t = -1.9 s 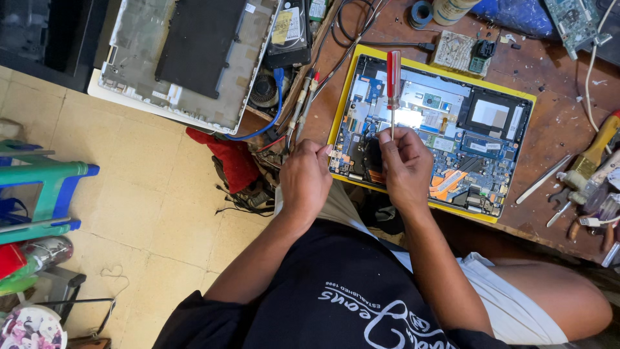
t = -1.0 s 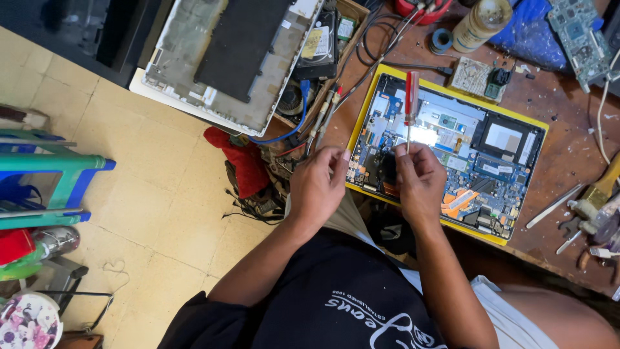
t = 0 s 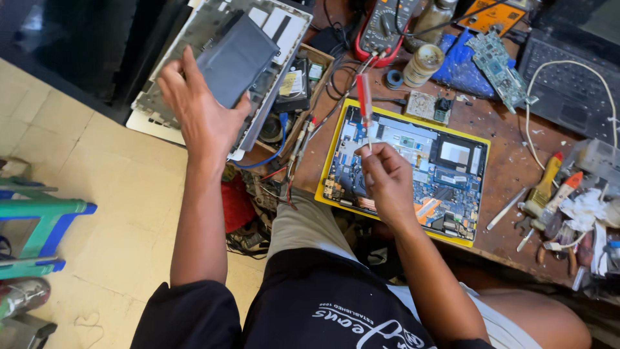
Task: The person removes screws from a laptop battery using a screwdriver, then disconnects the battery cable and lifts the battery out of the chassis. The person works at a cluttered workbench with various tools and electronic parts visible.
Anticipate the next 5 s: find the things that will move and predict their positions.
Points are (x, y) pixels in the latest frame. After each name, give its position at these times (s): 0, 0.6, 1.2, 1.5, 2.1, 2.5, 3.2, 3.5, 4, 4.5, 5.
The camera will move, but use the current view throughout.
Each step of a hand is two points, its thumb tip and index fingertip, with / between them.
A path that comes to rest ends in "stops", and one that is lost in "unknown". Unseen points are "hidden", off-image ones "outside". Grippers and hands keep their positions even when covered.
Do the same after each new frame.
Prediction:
red-handled screwdriver: (366, 117) (478, 128) (457, 136) (451, 140) (442, 137) (441, 137) (439, 138) (439, 135) (457, 140) (471, 142) (503, 143)
black laptop battery: (231, 64) (428, 150) (397, 139) (397, 139) (395, 139) (395, 136) stops
left hand: (245, 92)/(187, 49) (389, 151)/(421, 136) (349, 146)/(362, 133) (366, 152)/(353, 126) (366, 149)/(355, 125) (365, 145)/(356, 120) (365, 145)/(355, 122) (365, 142)/(355, 121) (363, 140)/(356, 122) (391, 140)/(382, 107) (399, 155)/(396, 114)
right hand: (363, 152)/(359, 158) (487, 142)/(455, 151) (437, 160)/(449, 143) (432, 161)/(440, 148) (421, 157)/(442, 147) (422, 156)/(442, 146) (422, 156)/(440, 147) (423, 158)/(445, 151) (444, 162)/(450, 156) (458, 162)/(457, 156) (490, 168)/(480, 157)

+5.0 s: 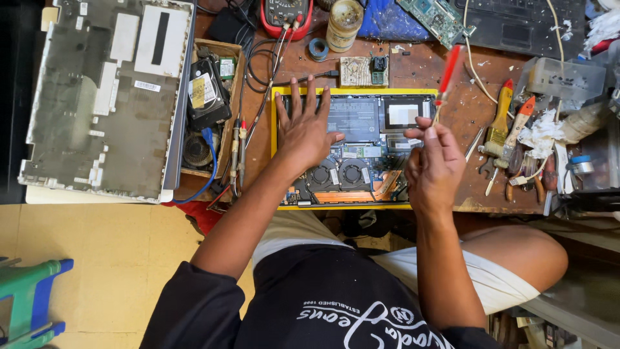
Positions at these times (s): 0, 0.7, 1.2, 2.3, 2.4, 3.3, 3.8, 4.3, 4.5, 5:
red-handled screwdriver: (440, 99) (472, 135) (464, 144) (405, 122) (395, 121) (367, 116) (366, 115) (368, 114) (364, 112) (403, 118)
left hand: (342, 134)/(327, 90) (384, 156)/(384, 144) (370, 148)/(374, 148) (320, 152)/(323, 124) (317, 156)/(323, 127) (354, 131)/(366, 129) (343, 132)/(359, 137) (357, 126)/(363, 129) (354, 124)/(360, 130) (367, 153)/(365, 120)
right hand: (432, 130)/(420, 120) (435, 140)/(435, 134) (424, 146)/(426, 144) (383, 127)/(381, 130) (376, 127)/(372, 130) (357, 123)/(356, 120) (361, 123)/(373, 74) (354, 120)/(377, 82) (363, 123)/(370, 77) (388, 107)/(449, 82)

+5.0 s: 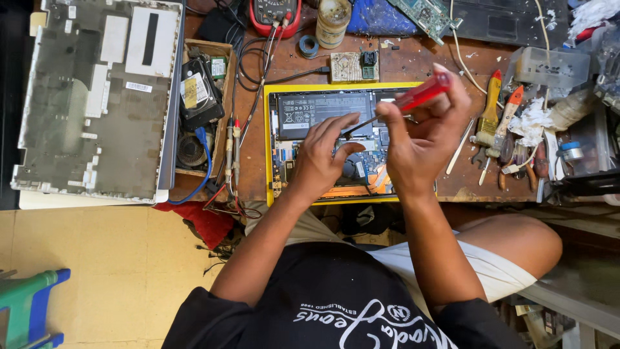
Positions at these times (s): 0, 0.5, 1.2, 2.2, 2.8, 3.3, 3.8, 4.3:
red-handled screwdriver: (395, 110) (447, 128) (441, 134) (411, 123) (350, 110) (337, 109) (322, 109) (330, 112)
left hand: (361, 148)/(358, 115) (371, 156)/(365, 143) (335, 140)/(332, 138) (304, 136)/(300, 129) (282, 132)/(278, 114) (308, 134)/(308, 119) (315, 125)/(326, 131) (329, 122)/(323, 124)
right hand: (380, 100)/(439, 72) (408, 132)/(421, 128) (414, 128)/(424, 129) (383, 122)/(395, 122) (337, 117)/(341, 116) (323, 120)/(330, 115) (312, 120)/(312, 77) (304, 108)/(350, 102)

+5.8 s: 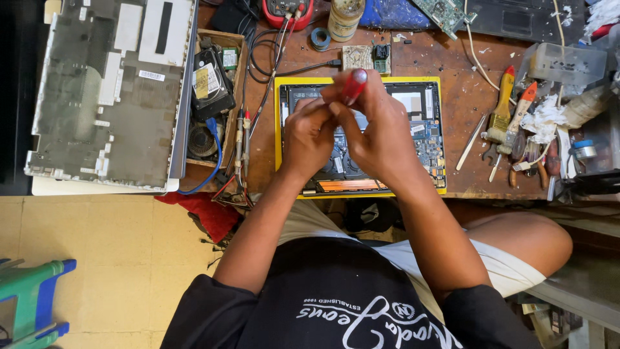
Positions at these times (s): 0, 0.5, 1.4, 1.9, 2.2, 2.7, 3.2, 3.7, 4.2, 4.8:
red-handled screwdriver: (349, 97) (426, 101) (460, 133) (457, 130) (464, 126) (481, 102) (433, 47) (423, 32) (423, 32) (415, 41)
left hand: (337, 111)/(343, 112) (348, 133)/(348, 116) (331, 122)/(337, 124) (343, 121)/(345, 123) (348, 119)/(352, 123) (352, 109)/(345, 89) (381, 120)/(375, 107) (377, 126)/(372, 104) (376, 126)/(376, 101) (376, 125)/(374, 112)
right hand: (336, 105)/(337, 82) (422, 90)/(429, 86) (430, 122)/(440, 127) (433, 120)/(442, 126) (440, 116)/(450, 121) (451, 91)/(463, 96) (412, 53)/(420, 52) (390, 44)/(394, 50) (392, 47)/(394, 36) (394, 52)/(387, 47)

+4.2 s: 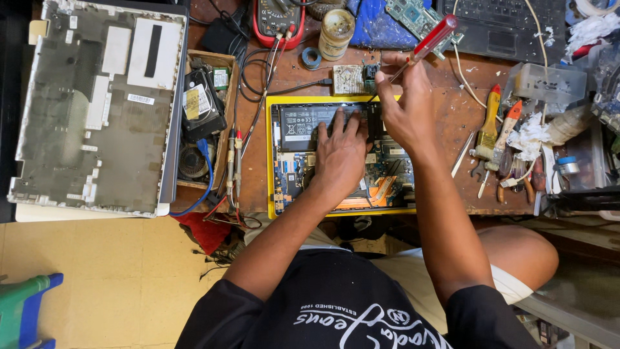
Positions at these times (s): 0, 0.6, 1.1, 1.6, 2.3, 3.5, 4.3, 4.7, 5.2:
red-handled screwdriver: (411, 61) (403, 69) (402, 70) (403, 64) (403, 65) (444, 137) (433, 134) (454, 137) (454, 143)
left hand: (367, 146)/(367, 121) (367, 147)/(365, 133) (365, 146)/(365, 131) (365, 148)/(363, 125) (367, 149)/(363, 132) (366, 154)/(367, 142) (352, 146)/(358, 146) (338, 137)/(348, 140) (328, 136)/(343, 141)
right hand: (381, 75)/(383, 63) (383, 79)/(376, 74) (383, 80)/(378, 70) (381, 81)/(376, 74) (384, 78)/(376, 74) (410, 139)/(405, 132) (398, 135)/(392, 134) (425, 133)/(419, 129) (425, 136)/(419, 136)

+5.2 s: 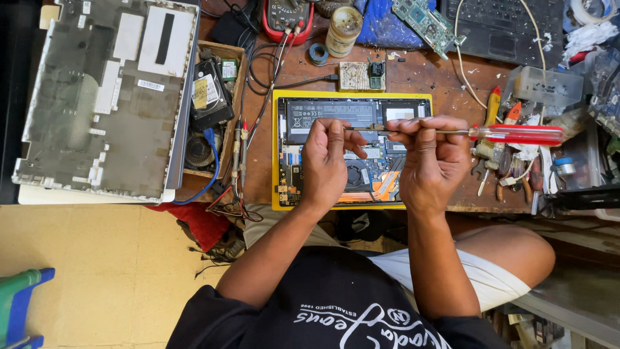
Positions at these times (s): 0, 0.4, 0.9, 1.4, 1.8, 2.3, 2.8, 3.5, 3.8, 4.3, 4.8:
red-handled screwdriver: (460, 132) (437, 124) (325, 57) (301, 60) (297, 51) (285, 45) (282, 48) (292, 49) (291, 47) (296, 51) (406, 74)
left hand: (336, 124)/(351, 130) (320, 121)/(332, 124) (283, 117)/(274, 98) (282, 118)/(270, 95) (287, 77)/(288, 85) (290, 79)/(284, 60) (277, 79)/(284, 77) (292, 73)/(293, 58) (281, 72)/(300, 75) (291, 70)/(294, 85) (312, 126)/(329, 110)
right hand: (432, 124)/(426, 125) (404, 119)/(399, 117) (305, 71)/(300, 73) (283, 77)/(289, 78) (266, 70)/(279, 57) (264, 41)/(294, 33) (267, 45)/(290, 41) (272, 47)/(306, 43) (276, 51)/(278, 7) (272, 57)/(282, 42) (380, 88)/(379, 68)

